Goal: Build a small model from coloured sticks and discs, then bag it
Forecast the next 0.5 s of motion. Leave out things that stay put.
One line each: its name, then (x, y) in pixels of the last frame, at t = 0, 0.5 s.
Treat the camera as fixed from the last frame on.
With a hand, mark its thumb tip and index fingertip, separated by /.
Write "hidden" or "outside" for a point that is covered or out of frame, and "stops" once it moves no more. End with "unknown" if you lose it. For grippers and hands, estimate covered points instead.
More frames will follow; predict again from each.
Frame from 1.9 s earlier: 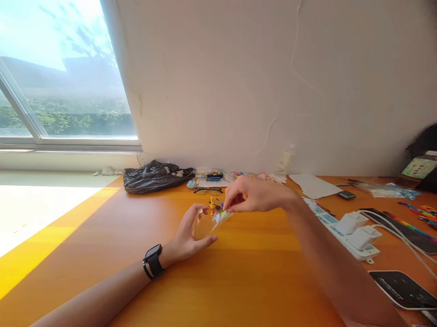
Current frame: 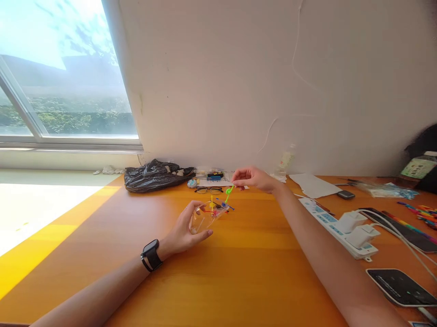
green stick with disc: (229, 192) (221, 199)

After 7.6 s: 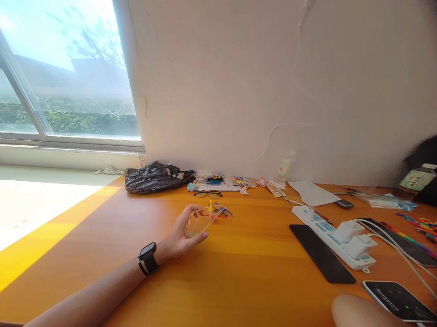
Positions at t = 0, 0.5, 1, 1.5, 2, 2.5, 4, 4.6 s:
green stick with disc: hidden (187, 243) (188, 239) (190, 235) (191, 236) (193, 238) (195, 248) (202, 228)
red stick with disc: (212, 218) (212, 218) (213, 218) (225, 196) (218, 203) (215, 212) (201, 226) (205, 219)
left hand: (206, 231)/(204, 213) (203, 222)/(199, 209) (204, 226)/(199, 209) (207, 231)/(202, 211) (208, 232)/(202, 207) (209, 235)/(204, 209) (208, 231)/(202, 203) (212, 240)/(209, 208)

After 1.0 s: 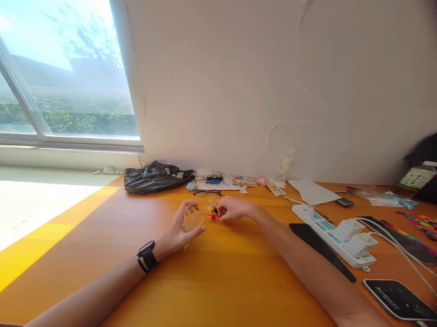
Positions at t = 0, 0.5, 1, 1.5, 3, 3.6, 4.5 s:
clear plastic zip bag: (193, 224) (199, 223) (201, 224) (202, 224) (196, 227) (202, 221) (192, 222)
green stick with disc: (188, 239) (190, 235) (191, 235) (193, 237) (195, 248) (202, 228) (189, 233)
red stick with disc: (213, 217) (225, 195) (218, 201) (215, 211) (201, 224) (205, 218) (195, 221)
left hand: (204, 225)/(199, 208) (207, 231)/(202, 210) (208, 231)/(202, 207) (209, 234)/(204, 208) (208, 231)/(202, 202) (212, 239)/(209, 207) (199, 221)/(200, 202)
right hand: (223, 221)/(223, 220) (234, 193)/(236, 196) (231, 195)/(231, 198) (223, 202)/(216, 206) (211, 213)/(209, 218) (208, 205)/(207, 210) (218, 196)/(213, 198)

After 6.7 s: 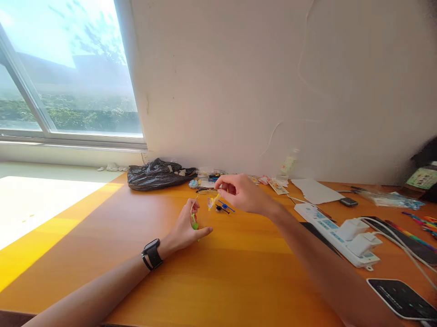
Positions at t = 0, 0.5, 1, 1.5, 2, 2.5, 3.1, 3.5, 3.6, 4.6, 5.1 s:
yellow stick with disc: (214, 201) (206, 217) hidden hidden hidden hidden hidden hidden hidden hidden hidden
black stick with disc: (218, 208) (218, 208) (218, 208) (219, 207) (233, 178) (219, 204) (205, 222) stops
blue stick with disc: (225, 206) (225, 206) (225, 206) (225, 206) (225, 206) (225, 206) (225, 206) (224, 207) (224, 206) (222, 194) (215, 210)
right hand: (222, 192)/(218, 194) (221, 188)/(217, 190) (227, 209)/(231, 208) (227, 210)/(229, 209) (242, 175)/(242, 178) (226, 198)/(235, 203) (232, 194)/(237, 197) (229, 212)/(235, 210) (229, 212)/(234, 209) (233, 189)/(235, 193) (227, 197)/(234, 201)

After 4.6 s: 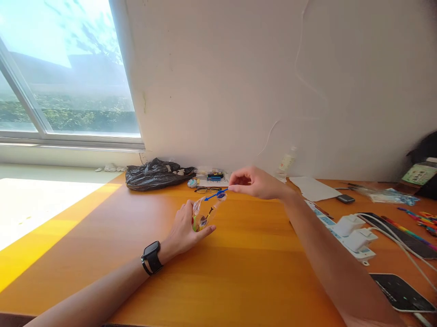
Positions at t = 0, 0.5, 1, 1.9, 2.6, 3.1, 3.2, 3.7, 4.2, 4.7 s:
clear plastic zip bag: (206, 212) (206, 216) (209, 222) (215, 235) (218, 252) (220, 251) (223, 246) (232, 241) (226, 241) (219, 257)
white stick with disc: hidden hidden hidden hidden (220, 263) (221, 262) (223, 258) (234, 253) (227, 255) (218, 269)
green stick with disc: (196, 227) (196, 228) (203, 233) (217, 243) (224, 255) (226, 256) (228, 251) (238, 243) (230, 249) (222, 261)
red stick with disc: hidden hidden hidden hidden (215, 255) (216, 254) (218, 251) (228, 242) (222, 246) (214, 259)
yellow stick with disc: hidden hidden hidden (222, 244) (230, 251) (232, 250) (233, 247) (244, 241) (236, 249) (230, 257)
black stick with disc: (204, 219) (205, 220) (210, 224) (221, 230) (226, 240) (226, 240) (228, 237) (237, 228) (226, 238) (221, 248)
blue stick with disc: (221, 193) (214, 209) (213, 217) (211, 231) (216, 246) (218, 248) (220, 244) (227, 226) (218, 232) (213, 245)
right hand: (231, 188)/(234, 192) (225, 196)/(233, 199) (217, 213)/(212, 207) (229, 219)/(231, 203) (226, 223)/(224, 230) (228, 222)/(227, 228) (229, 221)/(228, 226) (236, 214)/(236, 219) (230, 220)/(229, 223) (226, 227)/(226, 230)

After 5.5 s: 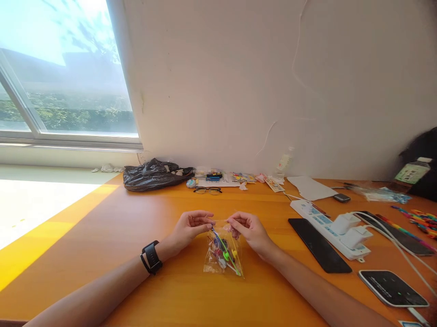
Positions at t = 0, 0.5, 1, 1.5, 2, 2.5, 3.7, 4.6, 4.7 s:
clear plastic zip bag: (222, 252) (221, 252) (220, 251) (223, 252) (217, 246) (222, 253) (222, 258) (226, 263) (223, 258)
white stick with disc: (222, 263) (221, 267) (220, 266) (224, 268) (217, 262) (223, 269) (222, 271) (226, 280) (223, 274)
green stick with disc: (226, 255) (224, 259) (224, 258) (227, 258) (221, 256) (227, 262) (227, 264) (231, 269) (228, 264)
red stick with disc: (218, 253) (217, 258) (215, 255) (219, 257) (212, 251) (219, 258) (218, 260) (221, 266) (218, 262)
yellow stick with disc: (234, 253) (232, 256) (232, 254) (235, 253) (230, 250) (235, 257) (236, 260) (240, 266) (237, 262)
black stick with disc: (224, 244) (223, 247) (222, 245) (224, 246) (219, 243) (225, 249) (225, 250) (227, 256) (225, 252)
blue stick with disc: (217, 242) (215, 244) (215, 243) (217, 244) (212, 240) (217, 247) (217, 249) (220, 254) (217, 250)
left hand: (214, 226)/(215, 218) (214, 227)/(212, 216) (215, 222)/(212, 224) (214, 223)/(213, 222) (207, 221)/(210, 221) (209, 224)/(212, 225) (217, 227)/(213, 230) (221, 231)/(218, 236) (219, 229)/(216, 234)
right hand: (229, 220)/(228, 226) (229, 221)/(229, 226) (229, 221)/(230, 225) (231, 222)/(226, 219) (239, 209)/(234, 212) (228, 219)/(229, 227) (224, 226)/(224, 233) (224, 233)/(228, 237) (227, 230)/(232, 235)

